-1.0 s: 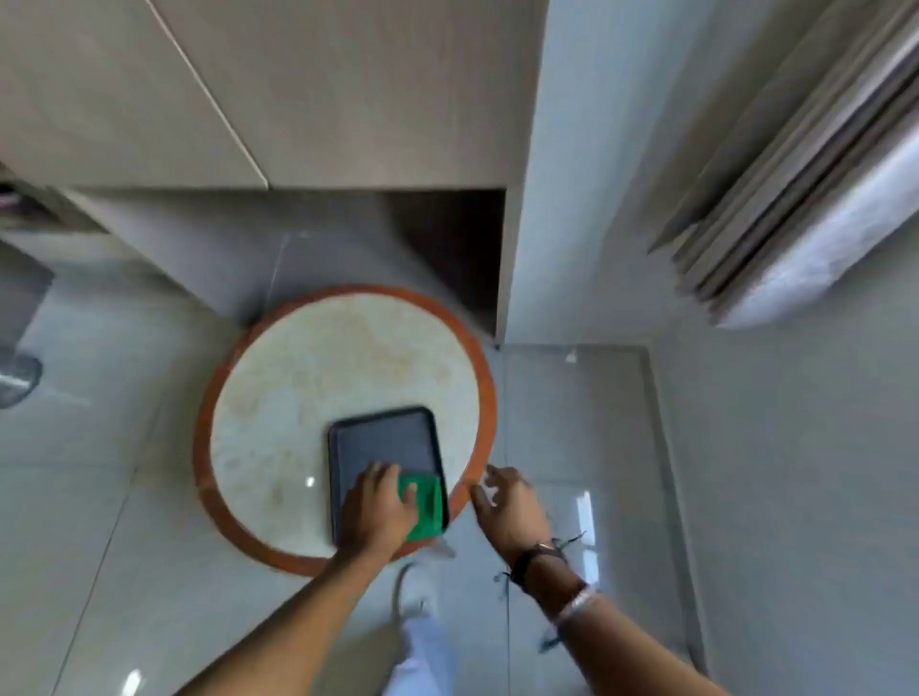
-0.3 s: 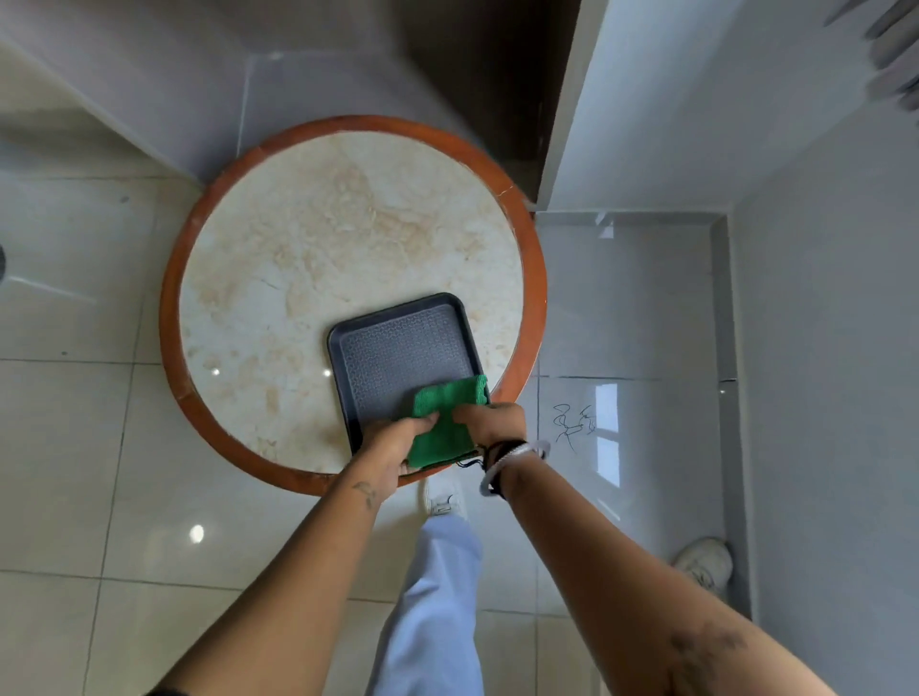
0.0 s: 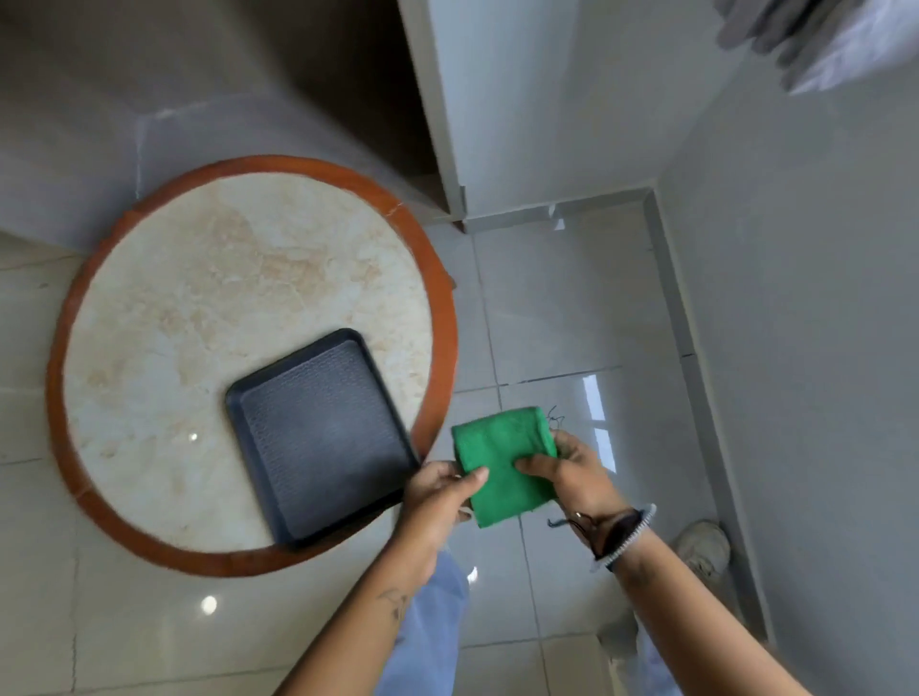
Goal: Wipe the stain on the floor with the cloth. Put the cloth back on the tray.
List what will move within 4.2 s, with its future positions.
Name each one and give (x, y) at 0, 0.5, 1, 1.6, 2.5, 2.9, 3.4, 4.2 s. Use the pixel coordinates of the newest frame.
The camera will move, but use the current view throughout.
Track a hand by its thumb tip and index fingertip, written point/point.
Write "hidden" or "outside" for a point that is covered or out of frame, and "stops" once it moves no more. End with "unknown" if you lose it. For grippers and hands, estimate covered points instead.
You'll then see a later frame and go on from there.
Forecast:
green cloth: (505, 464) (593, 426) (539, 459) (533, 448) (544, 470) (558, 395) (595, 466) (344, 462)
left hand: (485, 475)/(478, 476) (512, 448)/(493, 409) (495, 464)/(488, 413) (493, 461)/(488, 412) (498, 461)/(488, 410) (491, 457)/(486, 416) (576, 454)/(582, 461) (331, 472)/(326, 483)
right hand: (519, 471)/(520, 453) (585, 449)/(583, 433) (534, 491)/(538, 458) (530, 481)/(534, 442) (568, 503)/(557, 470) (561, 430)/(571, 411) (622, 481)/(597, 462) (364, 455)/(381, 440)

